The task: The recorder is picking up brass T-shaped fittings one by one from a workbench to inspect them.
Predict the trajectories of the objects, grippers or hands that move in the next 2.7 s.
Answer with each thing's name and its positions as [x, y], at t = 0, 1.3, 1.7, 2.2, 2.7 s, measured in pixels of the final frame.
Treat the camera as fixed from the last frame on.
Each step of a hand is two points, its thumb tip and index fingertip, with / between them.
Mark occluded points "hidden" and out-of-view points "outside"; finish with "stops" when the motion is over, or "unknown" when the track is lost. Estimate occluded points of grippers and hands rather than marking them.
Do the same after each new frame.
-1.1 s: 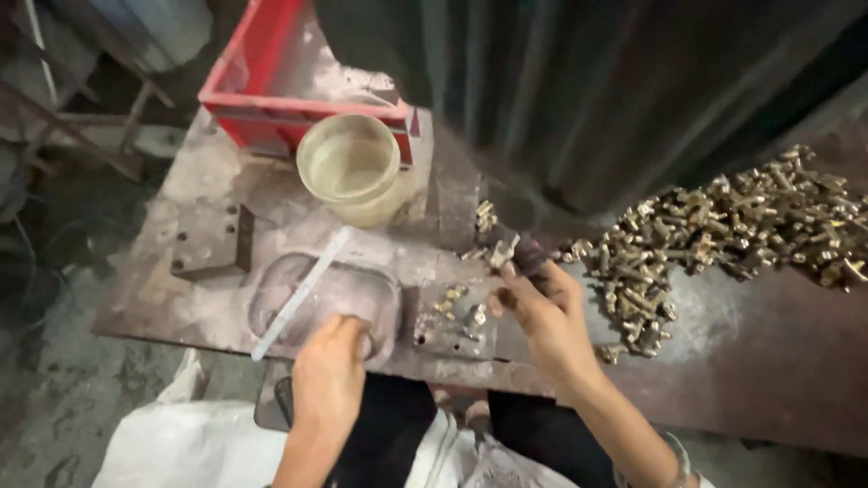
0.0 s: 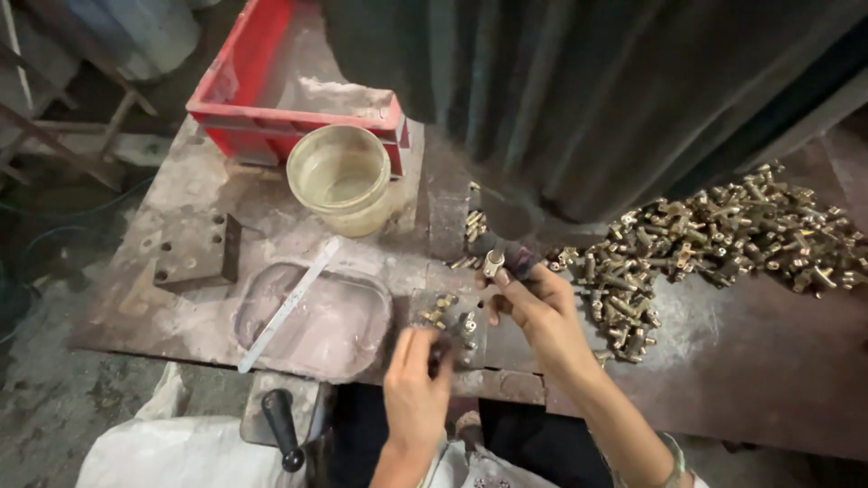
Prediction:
brass T-shaped fitting: [494, 263] [482, 307] [476, 330] [468, 357] [515, 387]
left hand: [456, 352]/[443, 338] [458, 307]/[447, 281] [439, 347]/[441, 316] [457, 366]/[453, 349] [491, 420]/[482, 390]
right hand: [504, 274]/[488, 267] [506, 317]/[500, 302] [505, 352]/[518, 329] [487, 368]/[486, 349] [540, 401]/[542, 376]

